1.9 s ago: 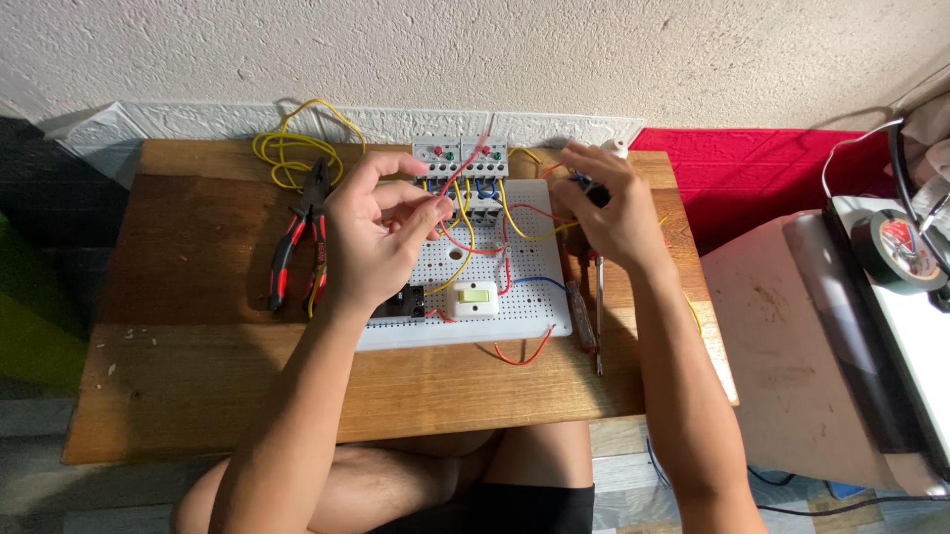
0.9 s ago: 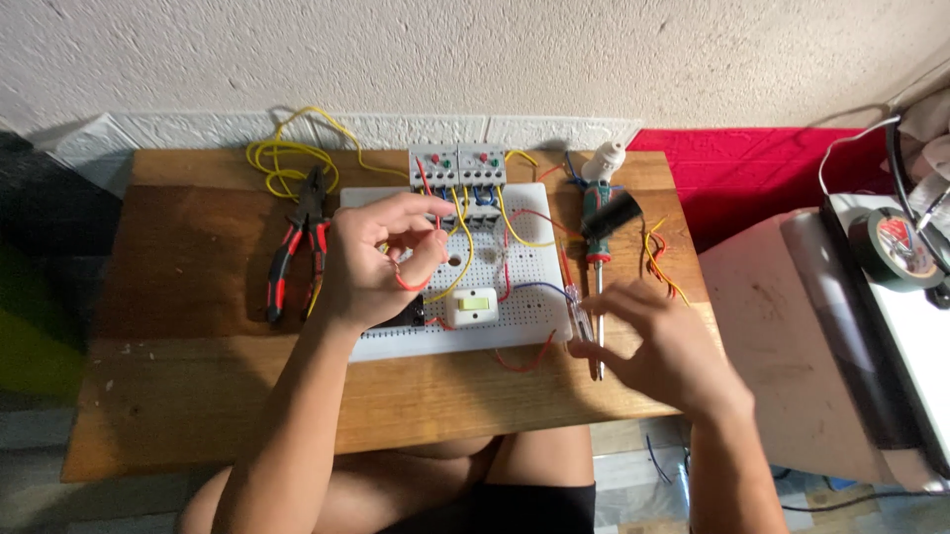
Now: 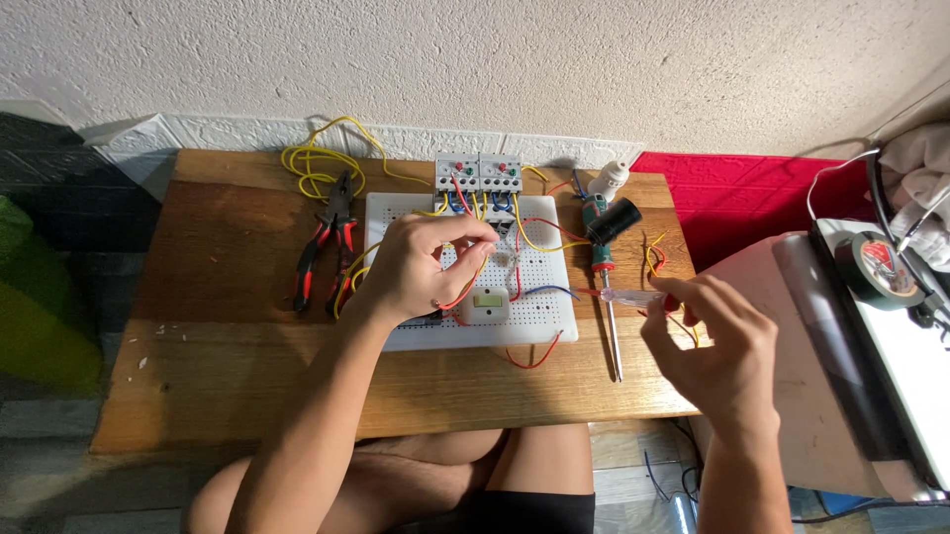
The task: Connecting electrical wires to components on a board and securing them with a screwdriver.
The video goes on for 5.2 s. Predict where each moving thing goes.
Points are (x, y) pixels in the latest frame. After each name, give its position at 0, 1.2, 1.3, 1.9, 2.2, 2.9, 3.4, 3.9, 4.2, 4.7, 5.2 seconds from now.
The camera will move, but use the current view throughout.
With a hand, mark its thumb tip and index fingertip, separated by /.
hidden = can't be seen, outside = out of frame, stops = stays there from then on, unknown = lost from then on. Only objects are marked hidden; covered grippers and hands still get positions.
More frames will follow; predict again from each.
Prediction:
short red wire: (481, 245) (463, 231) (464, 228) (473, 220) (490, 207) (494, 246) (494, 290) (484, 279) (473, 289) (465, 290) (467, 293)
clear tester screwdriver with red cap: (623, 297) (512, 261) (505, 269) (587, 266) (604, 262) (582, 223) (552, 243) (555, 246) (551, 245) (561, 238) (551, 257)
left hand: (479, 244)/(495, 247) (466, 220)/(477, 191) (464, 212)/(469, 185) (459, 194)/(457, 182) (479, 225)/(478, 207) (500, 254)/(509, 252) (506, 255)/(512, 258) (495, 246)/(501, 250) (499, 245)/(510, 256) (494, 243)/(503, 258) (495, 240)/(501, 255)
right hand: (660, 303)/(651, 287) (485, 293)/(481, 250) (475, 293)/(470, 260) (473, 267)/(468, 262) (510, 229)/(503, 226) (540, 209)/(537, 211) (504, 246)/(506, 241) (519, 227)/(516, 226) (515, 232)/(513, 241) (513, 256)/(516, 226) (519, 225)/(506, 225)

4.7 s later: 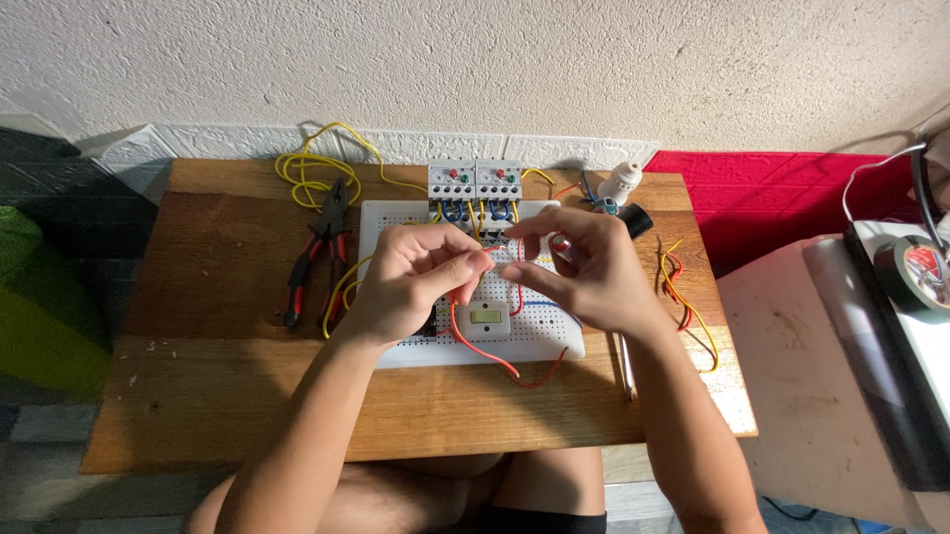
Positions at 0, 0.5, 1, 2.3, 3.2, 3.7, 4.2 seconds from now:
short red wire: (453, 310) (454, 314) (448, 310) (439, 311) (470, 332) (470, 306) (485, 289)
clear tester screwdriver with red cap: (561, 249) (548, 272) (554, 262) (550, 267) (554, 310) (596, 235) (565, 220)
left hand: (484, 259)/(494, 275) (485, 255)/(493, 271) (490, 267)/(496, 279) (486, 272)/(489, 279) (499, 350)/(504, 360) (493, 310)/(498, 319) (500, 282)/(486, 292)
right hand: (506, 272)/(510, 238) (510, 239)/(494, 241) (508, 252)/(508, 261) (497, 254)/(499, 262) (512, 354)/(511, 352) (566, 237)/(554, 224) (579, 198)/(582, 156)

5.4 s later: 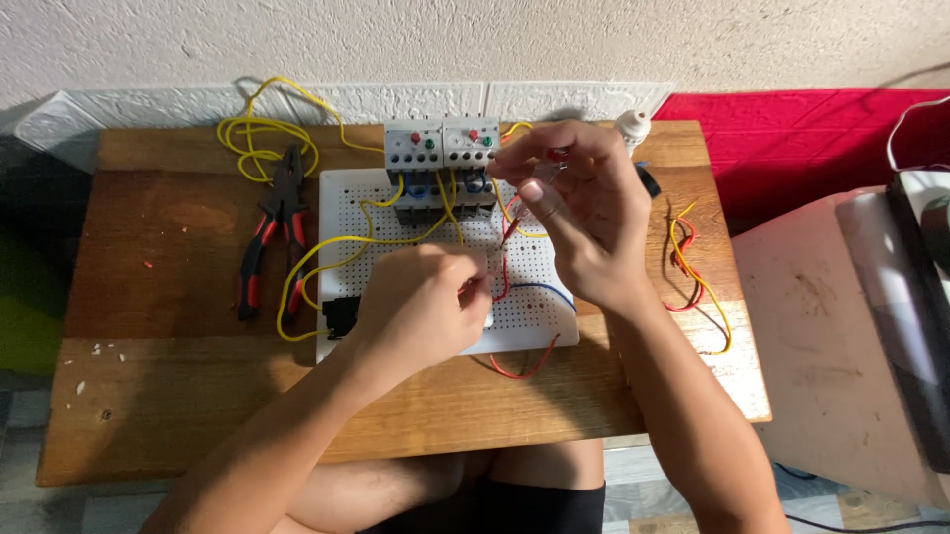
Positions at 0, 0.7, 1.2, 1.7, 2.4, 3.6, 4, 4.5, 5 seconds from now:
left hand: (482, 275)/(473, 297) (482, 270)/(474, 301) (482, 268)/(476, 296) (485, 272)/(474, 286) (485, 276)/(479, 294) (485, 274)/(477, 296) (484, 275)/(475, 295) (488, 273)/(487, 283) (483, 275)/(487, 281)
right hand: (522, 176)/(530, 135) (515, 194)/(520, 154) (520, 186)/(527, 129) (531, 188)/(529, 162) (543, 181)/(529, 175) (526, 194)/(530, 171) (538, 182)/(519, 165) (549, 165)/(524, 153) (545, 165)/(530, 143)

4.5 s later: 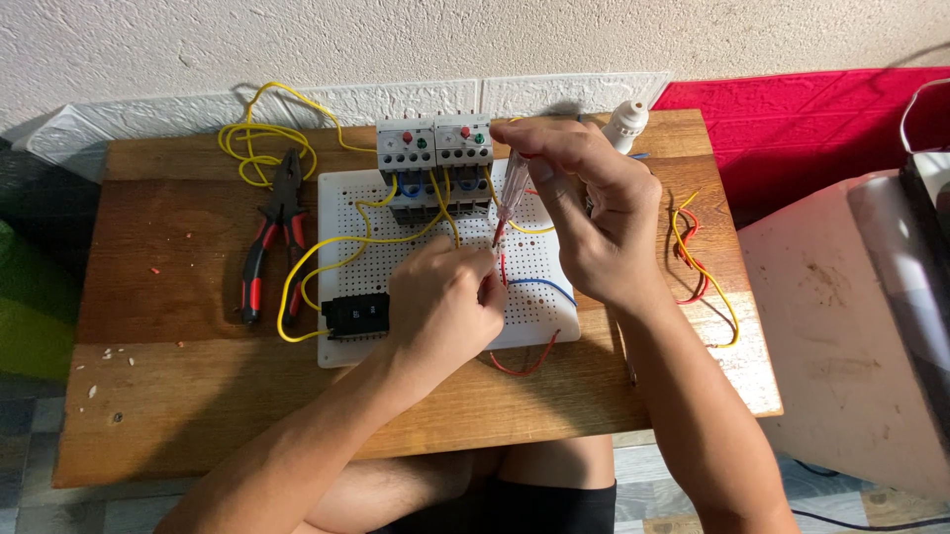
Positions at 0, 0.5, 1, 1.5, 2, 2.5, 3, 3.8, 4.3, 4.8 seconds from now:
right hand: (534, 158)/(509, 146) (530, 158)/(514, 136) (521, 170)/(520, 158) (515, 182)/(508, 156) (518, 169)/(514, 146) (534, 163)/(521, 142) (513, 174)/(535, 145) (532, 167)/(522, 133) (518, 168)/(515, 131) (508, 187)/(513, 169)

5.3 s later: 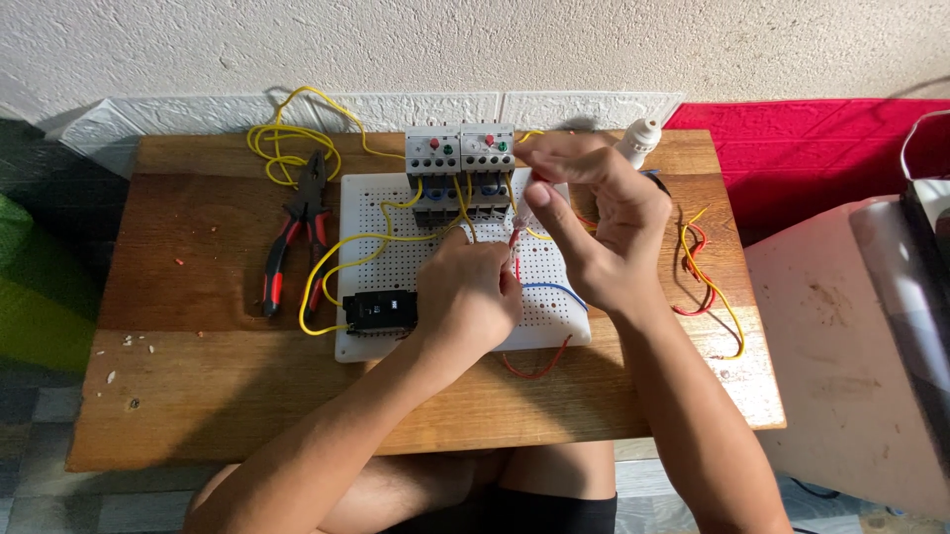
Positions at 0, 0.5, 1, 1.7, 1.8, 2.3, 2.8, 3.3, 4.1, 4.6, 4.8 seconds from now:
left hand: (499, 271)/(494, 287) (496, 269)/(496, 283) (495, 273)/(496, 284) (509, 275)/(507, 265) (507, 272)/(506, 264) (505, 277)/(506, 264) (506, 277)/(507, 267) (505, 277)/(509, 270) stops
right hand: (532, 188)/(537, 177) (537, 182)/(570, 174) (520, 196)/(553, 180) (512, 185)/(521, 167) (510, 188)/(522, 171) (515, 196)/(529, 165) (513, 192)/(526, 173) (508, 190)/(515, 164) (504, 197)/(524, 171) (501, 196)/(516, 158) (502, 189)/(525, 152)

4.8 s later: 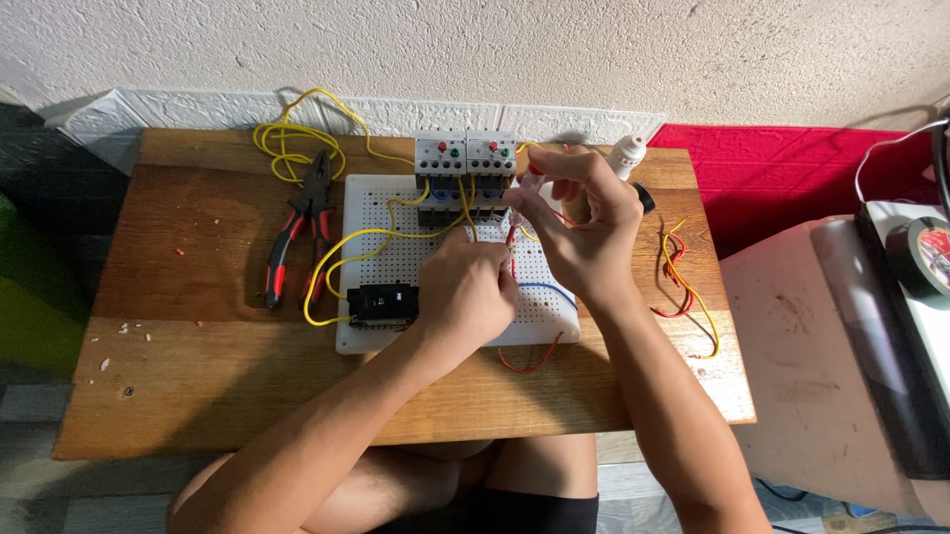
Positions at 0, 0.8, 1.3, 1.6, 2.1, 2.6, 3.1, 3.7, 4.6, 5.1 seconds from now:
short red wire: hidden hidden hidden hidden hidden hidden hidden hidden (503, 277) (506, 316)
clear tester screwdriver with red cap: (518, 208) (521, 204) (520, 205) (520, 204) (528, 203) (524, 202) (521, 207) (524, 206) (606, 261) (665, 222)
left hand: (499, 275)/(502, 274) (501, 275)/(502, 273) (499, 275)/(500, 273) (498, 273)/(499, 269) (499, 274)/(500, 270) (498, 276)/(498, 281) (497, 275)/(498, 283) (502, 275)/(501, 276) (505, 274)/(501, 282) (504, 305)/(519, 327)
right hand: (507, 189)/(531, 154) (500, 195)/(527, 144) (505, 200)/(522, 147) (505, 197)/(524, 148) (504, 195)/(537, 149) (496, 205)/(513, 150) (512, 206)/(526, 157) (508, 207)/(529, 158) (575, 247)/(576, 207) (667, 174)/(676, 157)

